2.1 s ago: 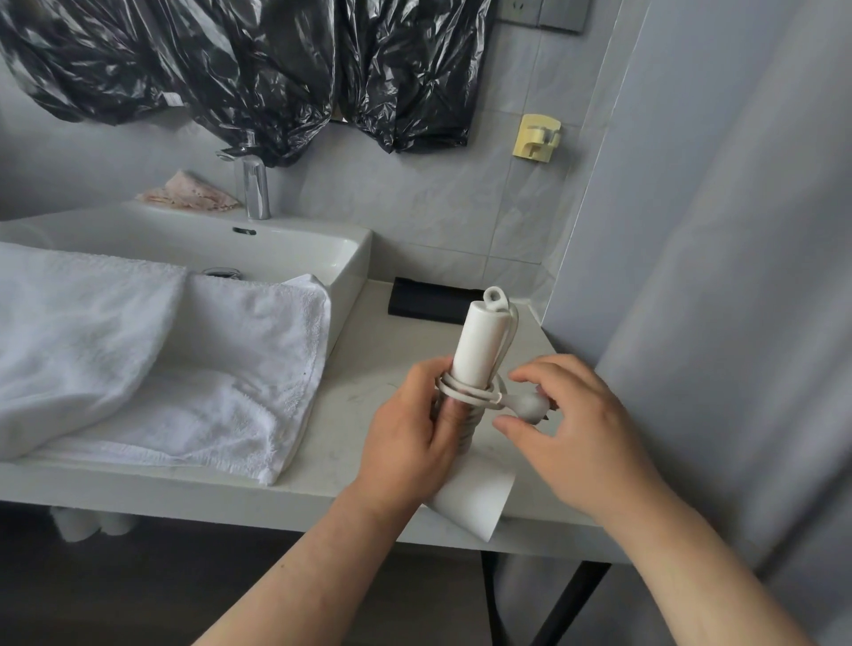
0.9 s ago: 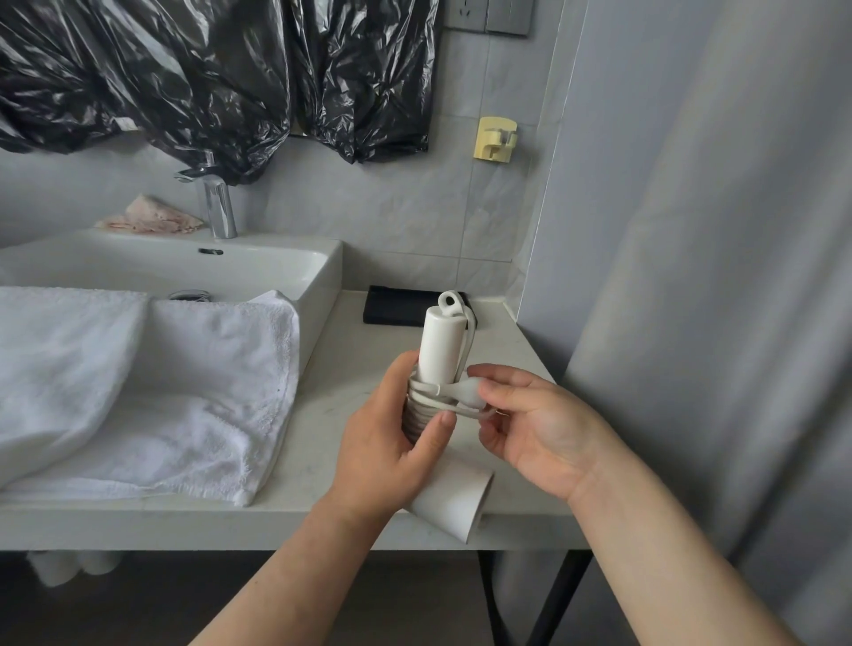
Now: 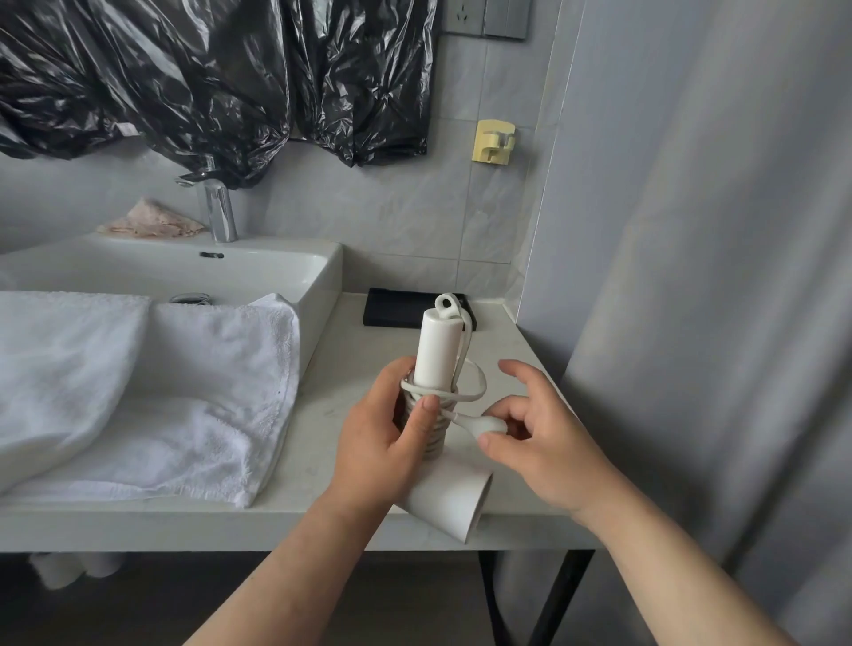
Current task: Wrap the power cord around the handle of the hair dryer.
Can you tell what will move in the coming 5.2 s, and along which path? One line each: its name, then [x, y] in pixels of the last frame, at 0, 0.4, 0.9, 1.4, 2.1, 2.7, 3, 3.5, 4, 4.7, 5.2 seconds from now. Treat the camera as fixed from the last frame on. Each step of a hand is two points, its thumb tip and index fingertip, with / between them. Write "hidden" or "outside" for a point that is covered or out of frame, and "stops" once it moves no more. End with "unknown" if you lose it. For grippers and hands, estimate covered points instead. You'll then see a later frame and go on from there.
white hair dryer with cord: [435, 426] [436, 426] [434, 427] [435, 424] [435, 427] [434, 427] [433, 426] [434, 431] [424, 420] [411, 430] [388, 431]
left hand: [433, 393]/[433, 364] [418, 383]/[438, 355] [420, 386]/[438, 361] [422, 368]/[431, 343] [434, 368]/[441, 387] [440, 379]/[448, 387] [438, 392]/[452, 390] [439, 385]/[444, 389] [453, 404]/[439, 401] [406, 384]/[398, 368] [376, 396]/[368, 392]
right hand: [477, 432]/[493, 360] [520, 456]/[508, 446] [438, 438]/[449, 435] [438, 436]/[456, 444] [465, 439]/[475, 461] [452, 426]/[456, 443] [450, 437]/[453, 451] [445, 443]/[454, 465] [450, 446]/[449, 424] [452, 465]/[451, 453] [440, 441]/[449, 444]

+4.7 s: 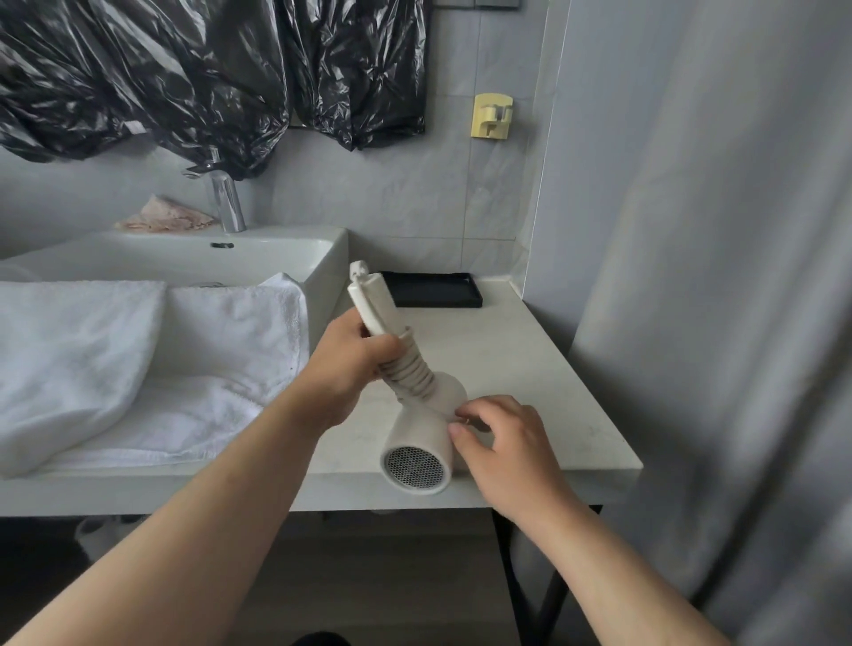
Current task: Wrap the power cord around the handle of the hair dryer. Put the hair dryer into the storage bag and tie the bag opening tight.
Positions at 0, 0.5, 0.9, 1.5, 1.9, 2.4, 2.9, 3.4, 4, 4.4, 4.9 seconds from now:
white hair dryer with cord: [414, 393] [393, 397] [391, 392] [425, 379] [424, 382] [421, 384] [421, 373] [380, 232] [270, 167] [168, 161] outside
left hand: [406, 348]/[400, 335] [381, 364]/[373, 362] [366, 360]/[362, 359] [361, 351]/[384, 356] [353, 351]/[378, 362] [350, 358]/[373, 363] [361, 343]/[379, 365] [278, 235]/[296, 247] [153, 179]/[172, 177] [14, 157]/[40, 169] outside
right hand: [454, 425]/[454, 414] [443, 404]/[453, 407] [433, 391]/[437, 393] [473, 362]/[453, 368] [470, 363]/[449, 372] [476, 366]/[454, 373] [459, 343]/[450, 371] [434, 200]/[416, 211] [321, 129]/[306, 158] [222, 122]/[210, 159] outside

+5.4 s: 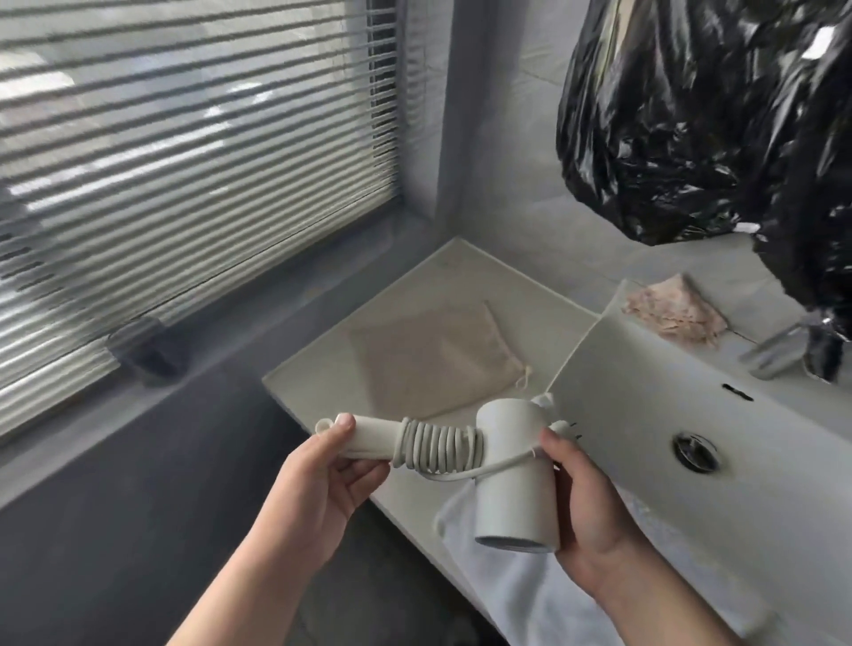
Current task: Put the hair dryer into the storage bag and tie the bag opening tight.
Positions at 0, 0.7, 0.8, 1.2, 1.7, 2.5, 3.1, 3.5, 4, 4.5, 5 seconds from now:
white hair dryer with cord: [469, 456] [519, 354] [531, 351] [525, 356] [534, 367] [521, 389] [450, 411] [439, 391] [442, 376] [437, 385] [433, 389]
beige drawstring storage bag: [433, 360] [433, 360] [433, 360] [429, 360] [439, 371] [440, 333] [436, 317] [432, 315] [429, 318] [428, 329] [444, 334]
left hand: [356, 419]/[369, 424] [439, 310]/[451, 319] [440, 286]/[466, 308] [426, 395]/[425, 366] [399, 353]/[432, 344] [432, 388]/[434, 391] [428, 349]/[424, 349] [414, 356]/[410, 357] [403, 366]/[404, 369] [399, 380]/[399, 345] [413, 374]/[405, 345]
right hand: [538, 438]/[505, 433] [568, 354]/[550, 352] [581, 355]/[560, 357] [572, 357]/[558, 364] [585, 378]/[564, 372] [560, 405]/[547, 401] [477, 412]/[468, 418] [463, 377]/[460, 394] [421, 368]/[418, 375] [460, 384]/[461, 370] [466, 414]/[457, 413]

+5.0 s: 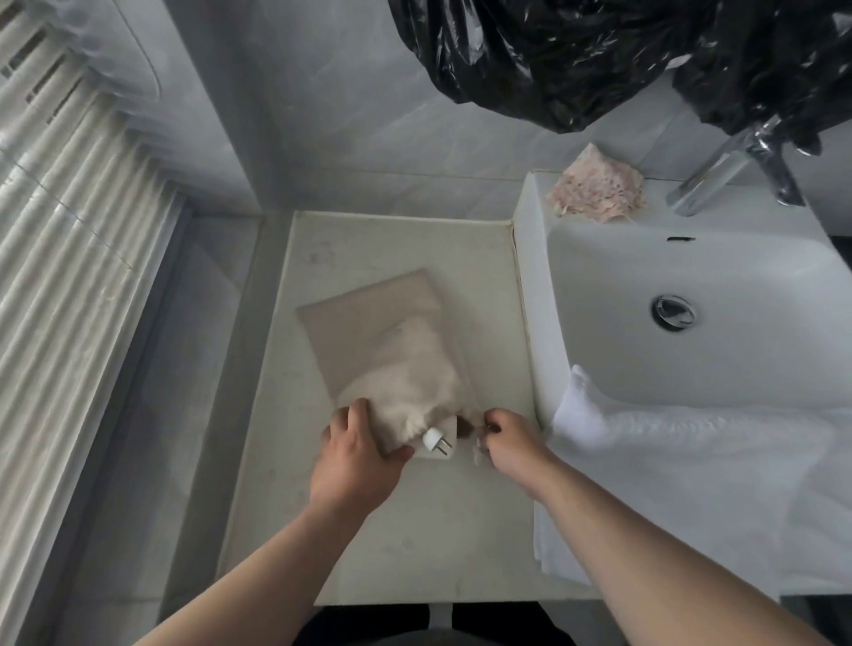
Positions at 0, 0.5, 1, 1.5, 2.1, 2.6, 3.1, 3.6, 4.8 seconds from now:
beige drawstring storage bag: [389, 357] [419, 351] [419, 348] [420, 349] [418, 360] [416, 372] [417, 358] [418, 364] [418, 365]
left hand: [408, 444]/[365, 411] [395, 430]/[376, 404] [359, 439]/[369, 400] [395, 391]/[390, 407] [396, 433]/[396, 426] [395, 383]/[391, 407] [392, 380]/[392, 379] [354, 451]/[345, 460] [383, 430]/[362, 459]
right hand: [486, 434]/[481, 444] [431, 456]/[464, 383] [452, 427]/[468, 386] [439, 395]/[449, 417] [456, 408]/[464, 423] [460, 386]/[461, 408] [443, 382]/[454, 405] [488, 439]/[491, 459] [477, 449]/[502, 466]

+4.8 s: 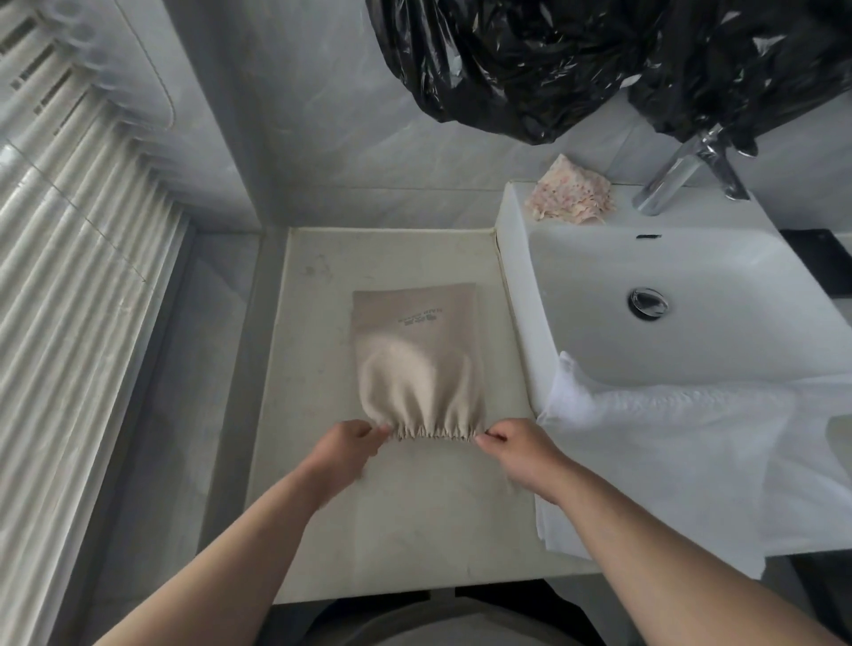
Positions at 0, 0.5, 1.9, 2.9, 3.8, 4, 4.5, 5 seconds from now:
beige drawstring storage bag: [418, 361] [422, 360] [447, 377] [687, 522] outside outside outside outside
left hand: [388, 424]/[370, 452] [390, 420]/[388, 421] [419, 340]/[419, 340] [643, 423]/[625, 421] outside outside outside outside
right hand: [477, 436]/[502, 449] [514, 439]/[516, 413] [495, 398]/[492, 397] [815, 554]/[755, 519] outside outside outside outside

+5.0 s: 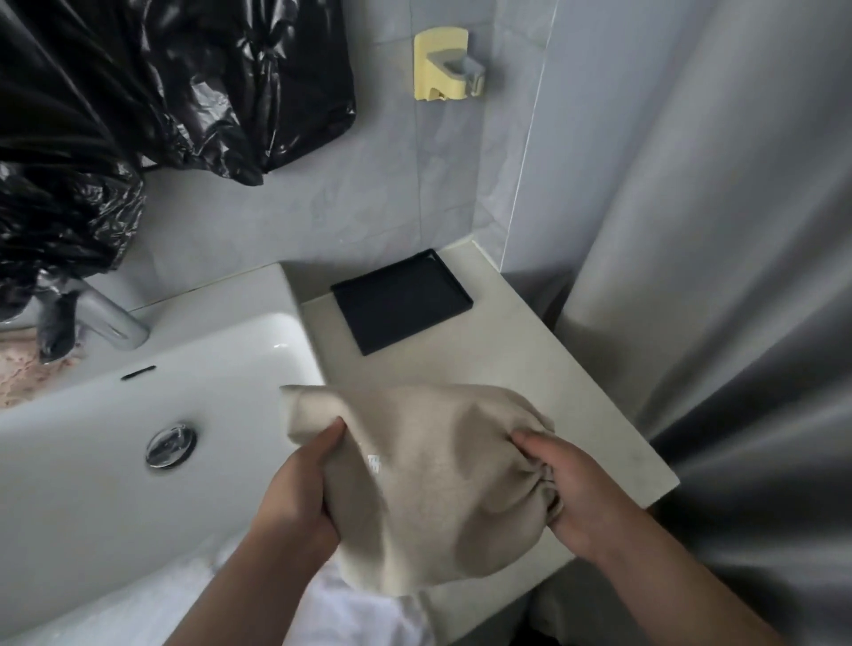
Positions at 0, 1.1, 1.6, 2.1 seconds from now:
beige drawstring storage bag: [423, 480] [500, 357] [431, 301] [404, 295]
left hand: [351, 421]/[369, 428] [434, 328]/[447, 336] [381, 284]/[391, 291] [358, 276]/[367, 288]
right hand: [514, 430]/[490, 439] [555, 305]/[536, 324] [477, 253]/[463, 272] [442, 255]/[434, 258]

